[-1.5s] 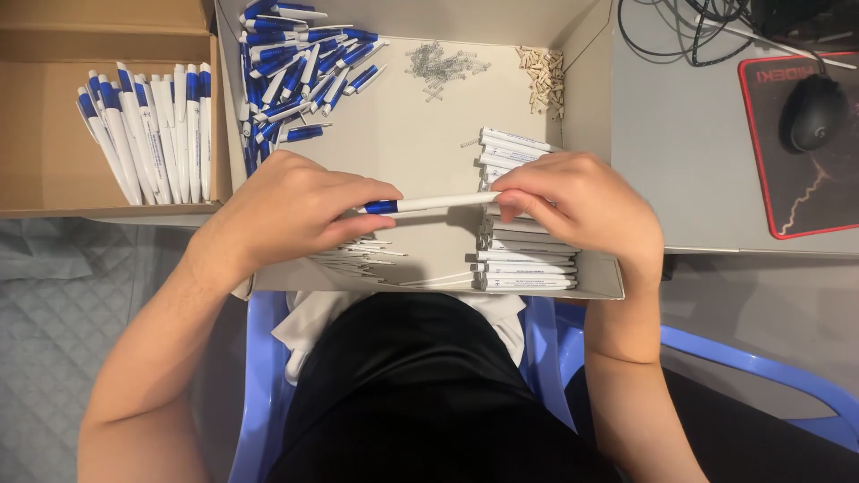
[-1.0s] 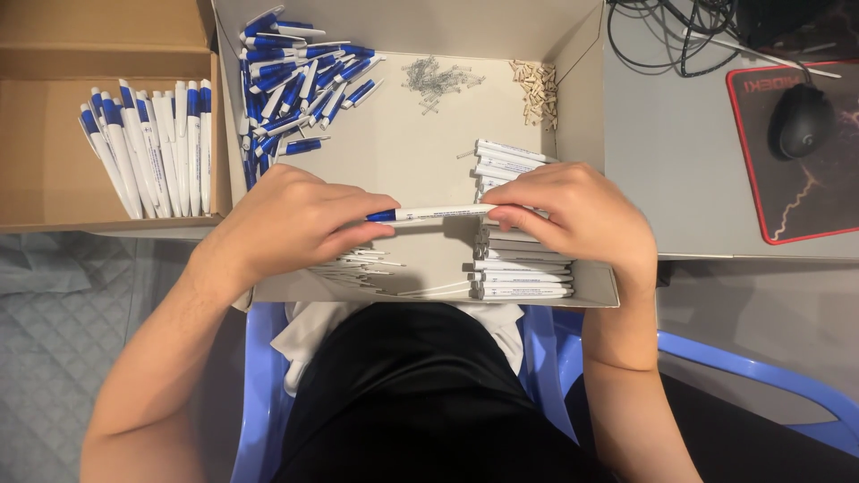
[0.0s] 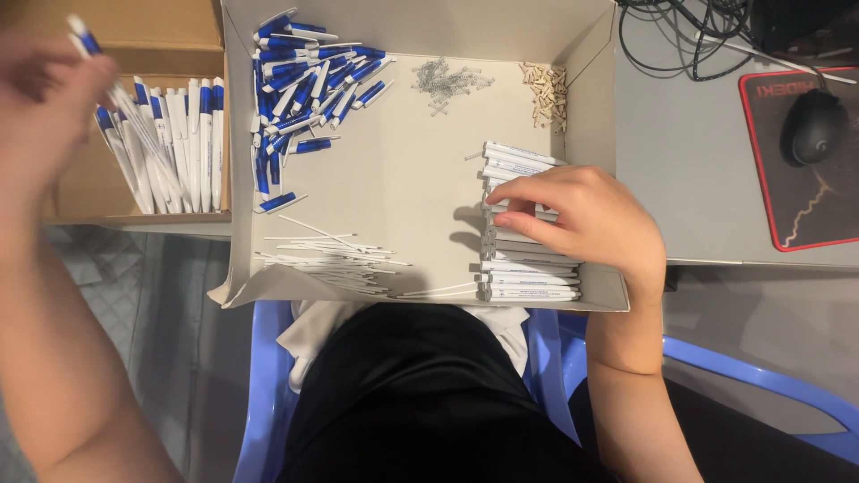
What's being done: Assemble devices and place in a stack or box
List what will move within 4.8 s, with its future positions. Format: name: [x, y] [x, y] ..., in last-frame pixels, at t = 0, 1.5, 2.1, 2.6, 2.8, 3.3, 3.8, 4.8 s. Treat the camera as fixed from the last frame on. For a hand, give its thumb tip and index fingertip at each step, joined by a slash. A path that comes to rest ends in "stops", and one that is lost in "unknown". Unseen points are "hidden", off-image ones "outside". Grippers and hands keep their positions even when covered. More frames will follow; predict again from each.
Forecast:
thin white ink refill: [319, 232] hidden [339, 226] [354, 209] [353, 207] [361, 203] [362, 196] [380, 191]
small metal spring: [472, 157] [472, 157] [472, 157] hidden hidden hidden hidden [429, 172]
left hand: [110, 57]/[93, 59] [318, 242]/[320, 240] [357, 222]/[336, 235] [362, 203]/[360, 207] [367, 205]/[364, 205] [372, 201]/[372, 202] [369, 192]/[368, 193] [371, 189]/[372, 195]
right hand: [499, 220]/[494, 206] [504, 226]/[493, 218] [542, 123]/[536, 125] [501, 140]/[502, 154] [485, 171]/[481, 167] [468, 175]/[468, 164] [455, 160]/[467, 163] [450, 178]/[454, 176]

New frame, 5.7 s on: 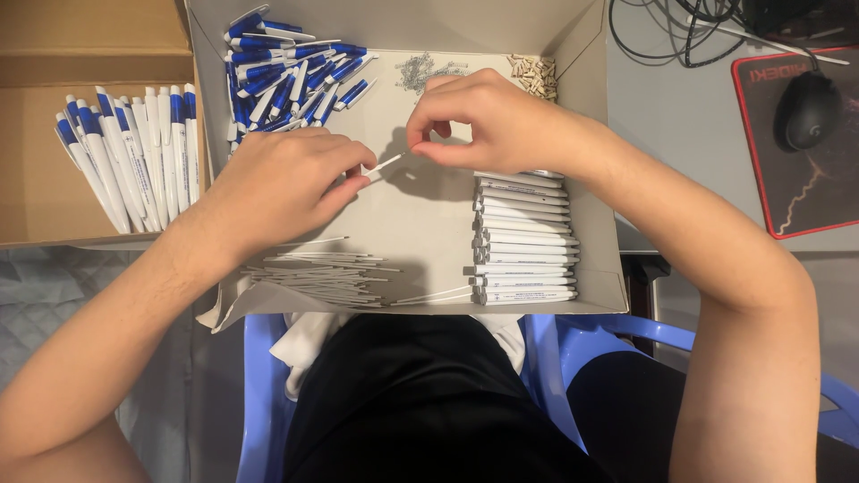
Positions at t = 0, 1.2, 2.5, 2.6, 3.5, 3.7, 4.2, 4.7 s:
thin white ink refill: [365, 173] [372, 165] [388, 162] [391, 163] hidden hidden hidden hidden
white pen barrel: hidden [521, 133] [477, 159] [475, 159] [420, 173] [420, 176] [425, 190] [424, 191]
left hand: [362, 176]/[365, 170] [358, 168]/[375, 162] [356, 166]/[377, 160] [358, 169]/[379, 161] [400, 177]/[408, 159] [402, 182]/[406, 170] [401, 195]/[417, 184] [396, 190]/[415, 177]
right hand: [417, 152]/[419, 155] [506, 124]/[494, 128] [445, 166]/[425, 150] [443, 169]/[423, 153] [423, 186]/[427, 171] [423, 190]/[432, 174] [428, 198]/[430, 183] [516, 95]/[517, 105]

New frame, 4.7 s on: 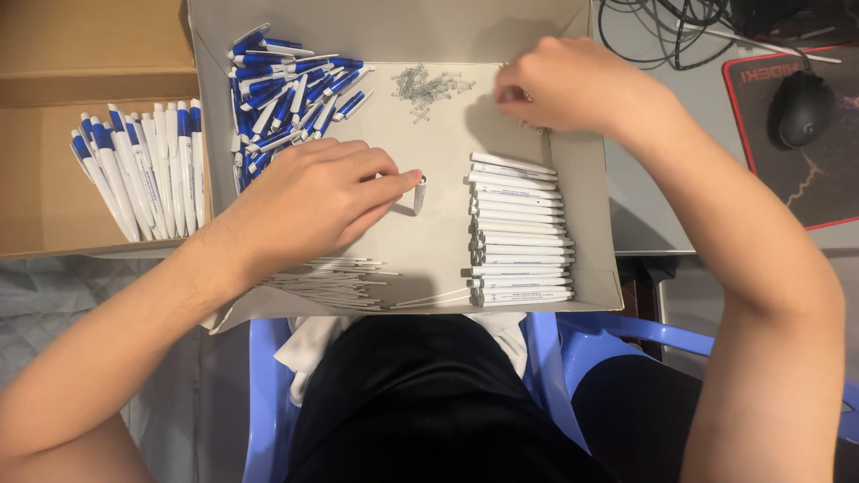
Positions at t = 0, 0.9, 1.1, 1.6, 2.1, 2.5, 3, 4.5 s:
left hand: [393, 196]/[411, 183] [385, 198]/[411, 178] [386, 198]/[412, 179] [388, 197]/[417, 180] [388, 203]/[417, 182] [388, 205]/[417, 185] [390, 208]/[420, 188] [281, 216]/[265, 198]
right hand: [510, 101]/[512, 111] [533, 112]/[540, 116] [534, 107]/[543, 118] [492, 130]/[493, 132] [440, 174]/[438, 176] [434, 179]/[430, 176] [437, 184]/[432, 182] [436, 173]/[424, 165]

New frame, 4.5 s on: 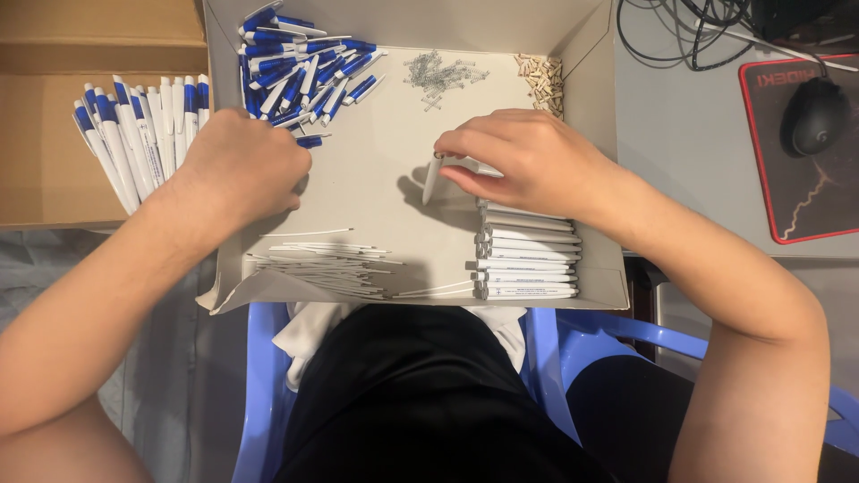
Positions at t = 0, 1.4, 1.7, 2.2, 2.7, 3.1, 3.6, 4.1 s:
white pen barrel: [432, 178] [486, 159] [486, 169] [482, 177] [481, 177] [471, 173] [460, 172] [465, 169]
small beige click piece: hidden [432, 154] [429, 168] [424, 177] hidden hidden hidden hidden
blue pen cap with white clip: hidden [350, 162] [387, 168] [399, 176] [408, 182] [395, 177] [371, 186] [380, 179]
left hand: [287, 202]/[272, 183] [352, 170]/[372, 148] [388, 180]/[403, 151] [401, 186]/[412, 169] [417, 200]/[421, 177] [418, 189]/[425, 180] [396, 204]/[404, 169] [381, 198]/[385, 192]
right hand: [450, 164]/[439, 156] [451, 159]/[424, 151] [448, 173]/[423, 160] [447, 184]/[417, 168] [445, 191]/[443, 176] [449, 198]/[443, 174] [512, 170]/[502, 162] [517, 167]/[512, 152]

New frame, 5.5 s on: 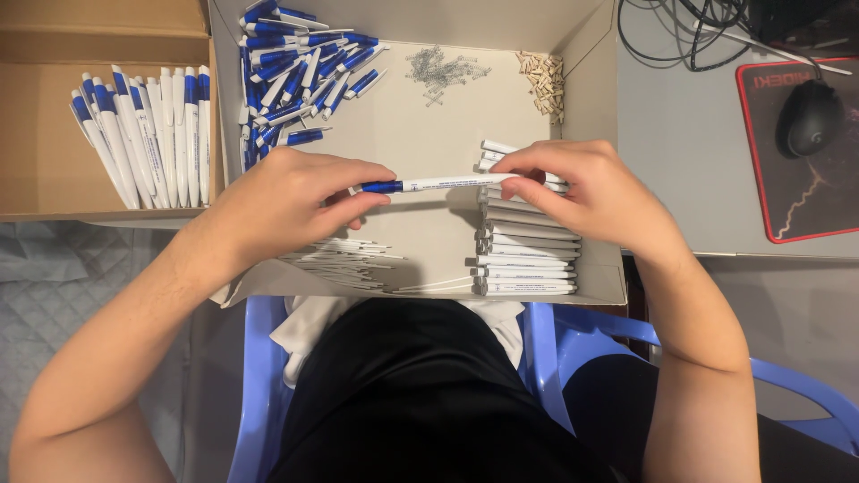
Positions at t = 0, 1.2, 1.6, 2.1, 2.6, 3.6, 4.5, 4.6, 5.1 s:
left hand: [383, 205]/[397, 182] [383, 209]/[398, 189] [384, 210]/[397, 190] [385, 211]/[399, 198] [383, 212]/[397, 201] [384, 207]/[397, 190] [386, 213]/[405, 193] stops
right hand: [509, 183]/[496, 175] [508, 190]/[497, 184] [506, 195]/[506, 182] [511, 185]/[504, 186] [507, 193]/[503, 186] [503, 199]/[500, 186] [508, 190]/[495, 198] [503, 194]/[488, 183] [505, 197]/[493, 179]

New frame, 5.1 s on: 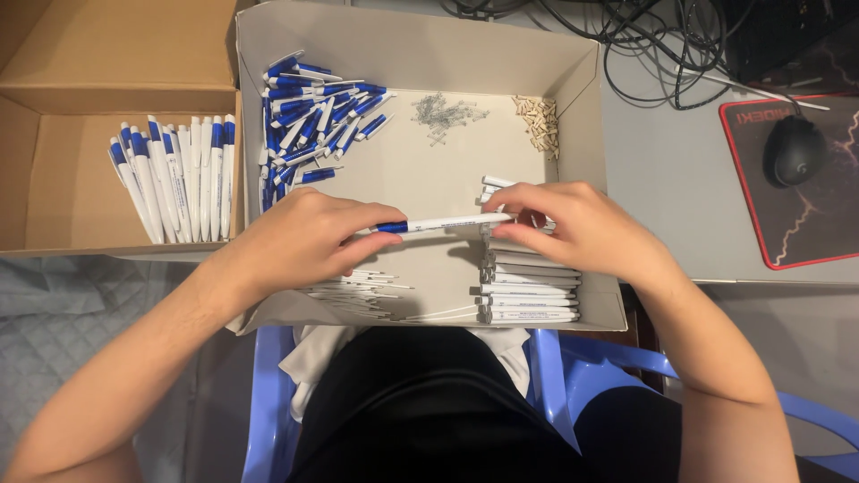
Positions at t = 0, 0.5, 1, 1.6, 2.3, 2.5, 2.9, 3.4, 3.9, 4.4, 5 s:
white pen barrel: [459, 221] [458, 232] [458, 230] [159, 156] hidden hidden hidden hidden hidden hidden hidden
blue pen cap with white clip: [389, 227] [388, 231] [385, 226] [96, 46] [199, 134] [204, 129] [210, 130] [220, 133] stops
left hand: [391, 239]/[409, 225] [392, 242]/[407, 226] [387, 235]/[403, 220] [126, 66]/[116, 83] [221, 144]/[198, 121] [220, 135]/[199, 121] [217, 137]/[205, 131] [322, 217]/[317, 212] [326, 266]/[325, 259] [364, 249]/[358, 250] [408, 231]/[421, 228]
right hand: [501, 229]/[489, 213] [502, 231]/[490, 225] [497, 233]/[490, 229] [498, 233]/[496, 235] [501, 235]/[500, 239] [500, 237]/[499, 240] [500, 237]/[501, 240] [522, 232]/[507, 234] [522, 226]/[516, 235] [508, 213]/[496, 210] [445, 148]/[443, 140]

